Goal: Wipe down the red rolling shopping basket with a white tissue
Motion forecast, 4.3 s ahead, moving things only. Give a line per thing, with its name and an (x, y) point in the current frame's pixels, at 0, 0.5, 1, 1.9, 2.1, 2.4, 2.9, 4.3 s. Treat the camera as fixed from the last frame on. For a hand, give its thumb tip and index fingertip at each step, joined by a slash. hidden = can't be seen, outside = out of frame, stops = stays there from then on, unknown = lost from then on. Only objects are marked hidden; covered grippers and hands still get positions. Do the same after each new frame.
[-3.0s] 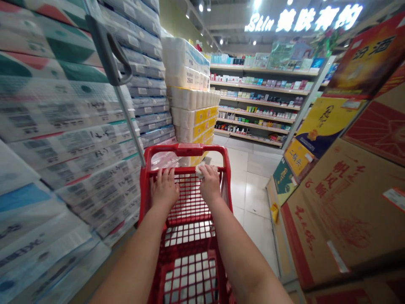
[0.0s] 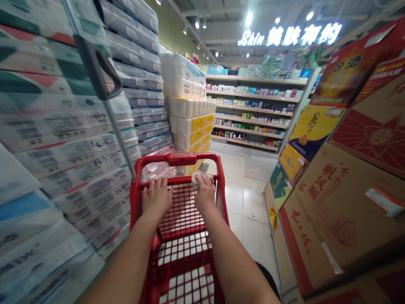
white tissue: (197, 178) (206, 175) (209, 176) (198, 176) (198, 177) (198, 177) (198, 177) (202, 176)
right hand: (200, 190)/(195, 177) (207, 184)/(205, 172) (211, 182)/(211, 170) (202, 185)/(199, 173) stops

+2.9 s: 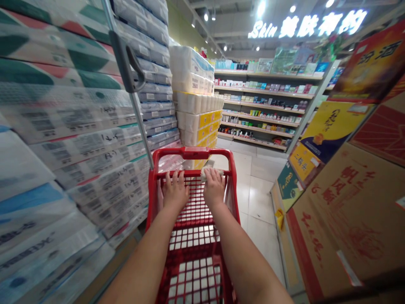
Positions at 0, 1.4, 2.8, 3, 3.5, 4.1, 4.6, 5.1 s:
white tissue: (206, 174) (210, 173) (201, 174) (205, 173) (196, 175) (177, 168) (174, 168) (167, 172)
left hand: (187, 186)/(183, 172) (187, 186)/(183, 172) (187, 186)/(183, 172) (186, 186)/(183, 172) (188, 183)/(186, 172) (178, 180)/(183, 166) (172, 184)/(181, 169) (171, 186)/(178, 171)
right hand: (208, 183)/(205, 170) (209, 183)/(206, 170) (207, 183)/(202, 171) (207, 184)/(202, 170) (202, 184)/(196, 171) (205, 176)/(205, 168) (204, 183)/(205, 170) (203, 185)/(205, 172)

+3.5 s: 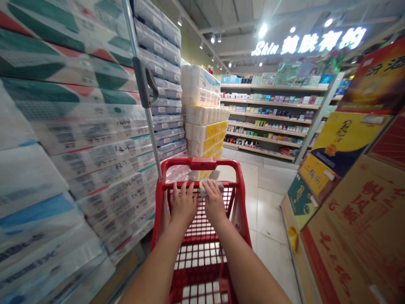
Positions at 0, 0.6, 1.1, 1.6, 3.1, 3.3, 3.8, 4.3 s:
white tissue: (204, 187) (186, 179) (182, 178) (175, 183) (172, 184) (183, 185) (178, 186) (177, 185)
left hand: (196, 195)/(193, 183) (185, 192)/(191, 177) (179, 196)/(189, 180) (178, 198)/(186, 182) (181, 199)/(182, 182) stops
right hand: (210, 197)/(204, 182) (213, 189)/(213, 179) (212, 195)/(213, 182) (211, 198)/(213, 183) stops

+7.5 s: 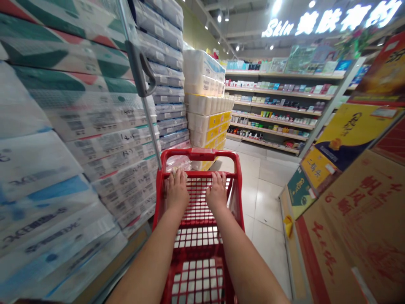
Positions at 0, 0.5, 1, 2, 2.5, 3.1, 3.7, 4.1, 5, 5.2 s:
white tissue: (177, 172) (184, 171) (186, 170) (191, 171) (183, 171) (188, 170) (194, 173) (192, 174) (193, 172) (203, 178)
left hand: (184, 187)/(187, 171) (186, 187)/(191, 172) (187, 186)/(192, 172) (190, 185)/(196, 171) (190, 184)/(193, 170) (193, 184)/(196, 171) (195, 186)/(199, 172) (190, 188)/(195, 173) (197, 190)/(201, 176) (202, 189)/(204, 174)
right hand: (212, 188)/(213, 173) (210, 188)/(212, 173) (211, 186)/(212, 173) (211, 185)/(213, 172) (211, 185)/(213, 172) (213, 184)/(214, 171) (212, 187)/(214, 172) (211, 190)/(213, 174) (207, 192)/(207, 177) (205, 189)/(204, 175)

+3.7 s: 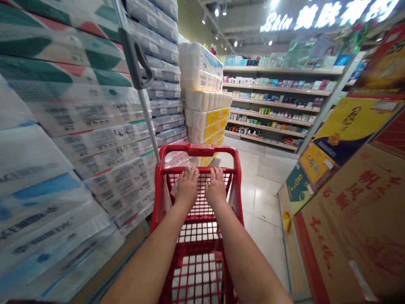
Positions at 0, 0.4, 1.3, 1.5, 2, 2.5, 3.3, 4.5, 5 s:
white tissue: (190, 169) (188, 170) (190, 168) (200, 174) (214, 168) (202, 172) (209, 175) (213, 175) (209, 181)
red rolling shopping basket: (198, 223) (196, 227) (194, 231) (194, 231) (194, 230) (193, 230) (195, 228) stops
left hand: (191, 182)/(196, 169) (186, 184)/(191, 169) (193, 187)/(198, 172) (199, 185)/(201, 171) (193, 187)/(194, 171) (189, 188)/(188, 172) stops
right hand: (210, 183)/(211, 169) (208, 186)/(210, 170) (204, 188)/(204, 173) (202, 186)/(201, 171) (214, 181)/(213, 169) (211, 186)/(204, 171) (214, 180)/(212, 167) (214, 182)/(212, 168) (212, 184)/(208, 170)

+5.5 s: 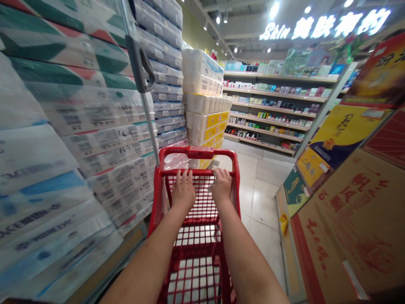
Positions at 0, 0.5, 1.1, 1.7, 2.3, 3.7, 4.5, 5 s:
white tissue: (215, 177) (206, 179) (211, 177) (214, 179) (213, 178) (201, 179) (203, 210) (201, 212)
red rolling shopping basket: (196, 225) (196, 224) (198, 223) (198, 225) (195, 227) (194, 228) (192, 235) (195, 256)
left hand: (192, 187)/(191, 172) (194, 185)/(192, 171) (195, 185)/(193, 171) (195, 185)/(193, 172) (197, 200)/(197, 191) (199, 185)/(194, 189) (198, 186)/(190, 192) (195, 239)/(199, 218)
right hand: (215, 182)/(211, 169) (210, 183)/(206, 170) (215, 181)/(211, 169) (218, 181)/(213, 170) (217, 184)/(210, 173) (204, 185)/(199, 180) (202, 207)/(200, 201) (199, 223)/(200, 210)

